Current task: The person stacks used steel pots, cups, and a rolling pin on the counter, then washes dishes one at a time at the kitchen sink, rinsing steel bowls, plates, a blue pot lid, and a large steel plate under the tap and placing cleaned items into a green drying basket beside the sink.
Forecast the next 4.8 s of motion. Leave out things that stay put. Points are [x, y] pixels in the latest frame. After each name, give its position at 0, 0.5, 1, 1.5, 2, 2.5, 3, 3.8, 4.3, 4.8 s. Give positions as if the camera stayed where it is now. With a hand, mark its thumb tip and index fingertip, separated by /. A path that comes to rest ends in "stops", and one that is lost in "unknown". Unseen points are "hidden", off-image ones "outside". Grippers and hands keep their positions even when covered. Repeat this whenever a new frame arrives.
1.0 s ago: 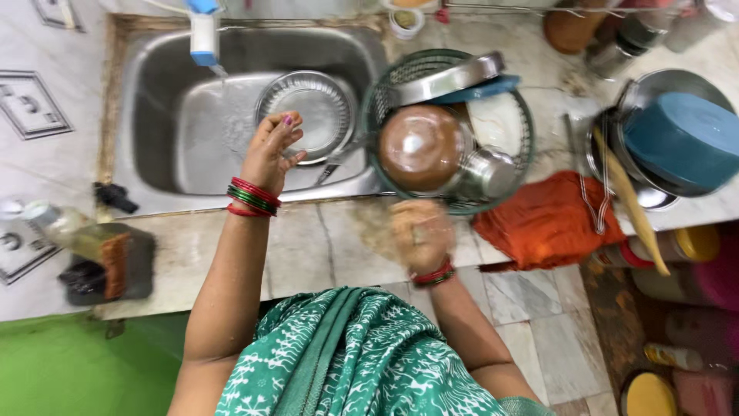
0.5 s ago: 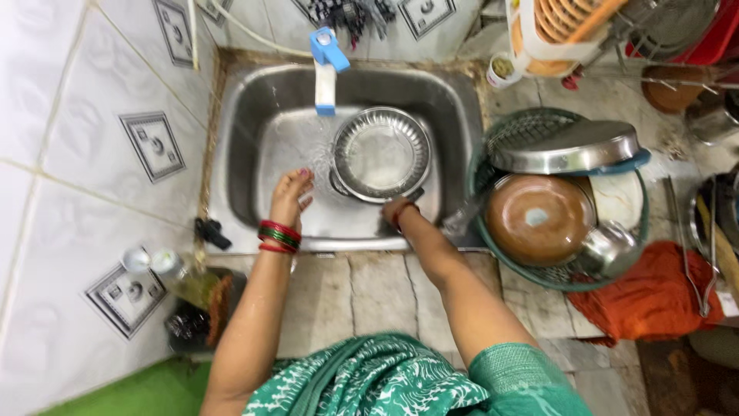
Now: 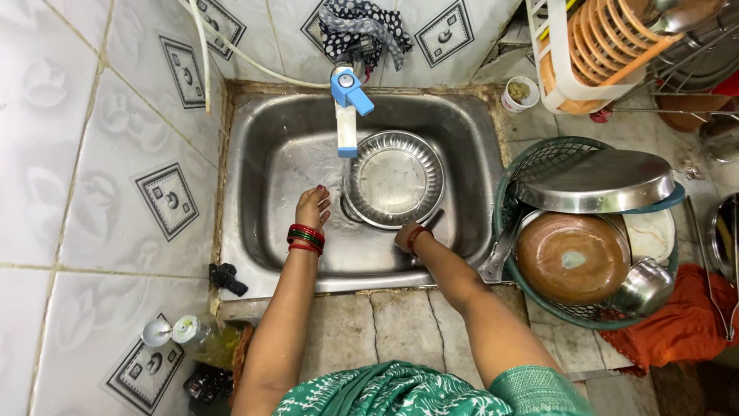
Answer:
fluted round steel plate: [393, 179] [393, 179] [379, 179] [369, 202] [360, 200] [370, 185] [370, 183] [338, 155] [339, 206] [396, 160]
black-handled knife: [430, 223] [339, 189] [403, 197] [527, 211] [524, 199] [520, 185] stops
left hand: [320, 189]/[322, 190] [326, 179]/[330, 180] [350, 177]/[353, 174] [362, 245]/[361, 243] [361, 226]/[354, 223] [356, 145]/[362, 149] [318, 140]/[328, 156] [281, 175]/[298, 174] [270, 216]/[276, 214] [325, 155]/[333, 158]
right hand: [409, 247]/[407, 244] [339, 172]/[335, 170] [406, 180]/[396, 169] [527, 216]/[532, 188] [395, 210]/[401, 207] [394, 181]/[406, 172] [327, 180]/[327, 160] [365, 201]/[375, 206] [412, 216]/[403, 220] [415, 193]/[424, 185]

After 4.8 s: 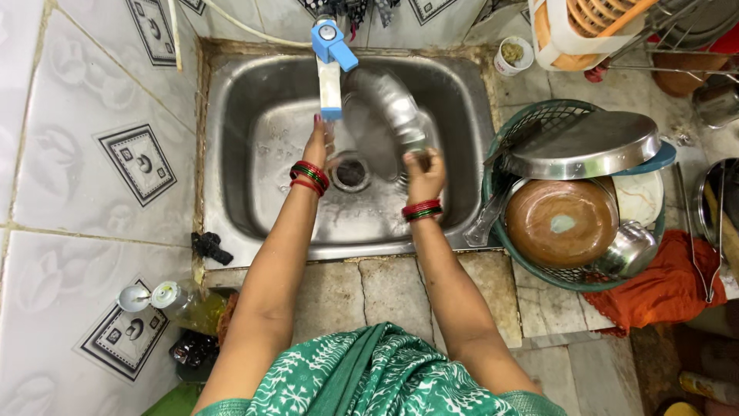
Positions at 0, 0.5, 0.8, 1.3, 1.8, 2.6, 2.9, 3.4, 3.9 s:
fluted round steel plate: [387, 121] [352, 159] [338, 169] [375, 146] [485, 94] [602, 156] [589, 152] [627, 155] [609, 148]
left hand: [313, 117]/[322, 121] [291, 165]/[298, 180] [282, 172]/[282, 179] [311, 162]/[317, 167] [382, 83]/[357, 72] [356, 89]/[351, 71] [351, 91]/[348, 73] [355, 93]/[345, 78] [350, 91]/[343, 77]
right hand: [407, 157]/[416, 149] [374, 198]/[395, 177] [383, 197]/[384, 190] [403, 183]/[424, 162] [580, 176]/[601, 141] [667, 213]/[645, 182] [663, 194]/[643, 174] [690, 203]/[680, 175] [675, 207]/[663, 176]

